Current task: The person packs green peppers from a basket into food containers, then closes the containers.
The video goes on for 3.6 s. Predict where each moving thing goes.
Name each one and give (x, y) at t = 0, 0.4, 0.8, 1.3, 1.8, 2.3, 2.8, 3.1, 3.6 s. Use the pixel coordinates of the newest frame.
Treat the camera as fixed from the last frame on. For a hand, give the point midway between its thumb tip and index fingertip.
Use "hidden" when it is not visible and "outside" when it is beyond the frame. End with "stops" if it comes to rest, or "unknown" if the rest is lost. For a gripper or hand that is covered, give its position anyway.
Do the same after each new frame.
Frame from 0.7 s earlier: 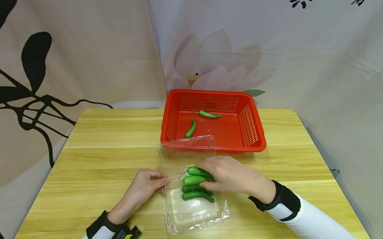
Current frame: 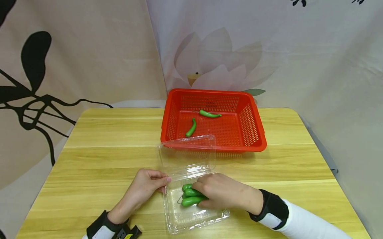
pair of green peppers: (196, 197) (195, 204) (196, 205) (196, 206) (196, 206) stops
right hand: (196, 200) (196, 203) (197, 206) (197, 206) (197, 206) (197, 191) (202, 141) (205, 117) (201, 104)

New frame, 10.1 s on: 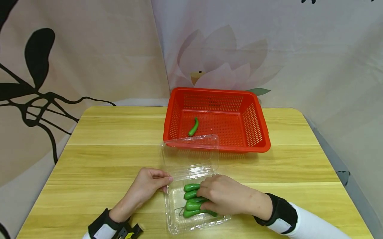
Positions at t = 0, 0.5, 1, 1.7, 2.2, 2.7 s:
right hand: (198, 203) (198, 187) (200, 168) (200, 124) (195, 110) (192, 118)

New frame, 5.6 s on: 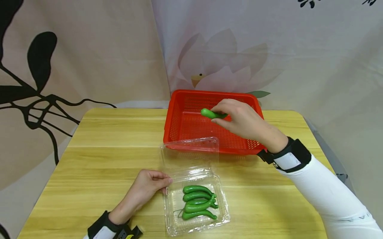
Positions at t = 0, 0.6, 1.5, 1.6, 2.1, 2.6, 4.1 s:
green pepper: (214, 115) (205, 149) (195, 191) (195, 194) (194, 198) (195, 198) (212, 190)
right hand: (210, 120) (201, 153) (193, 194) (192, 197) (191, 198) (193, 199) (223, 146)

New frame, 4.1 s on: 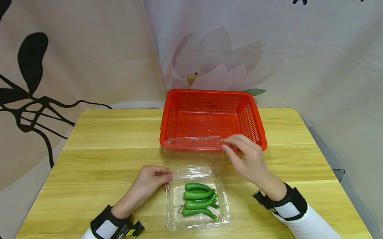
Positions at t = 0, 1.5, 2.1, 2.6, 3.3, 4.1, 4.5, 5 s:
clear plastic clamshell container: (196, 185) (201, 188) (203, 192) (205, 190) (205, 187) (205, 184) stops
left hand: (171, 176) (176, 170) (174, 169) (174, 167) (173, 183) (177, 197) stops
right hand: (220, 145) (231, 162) (236, 186) (237, 199) (232, 209) (232, 205) (234, 196) (233, 196)

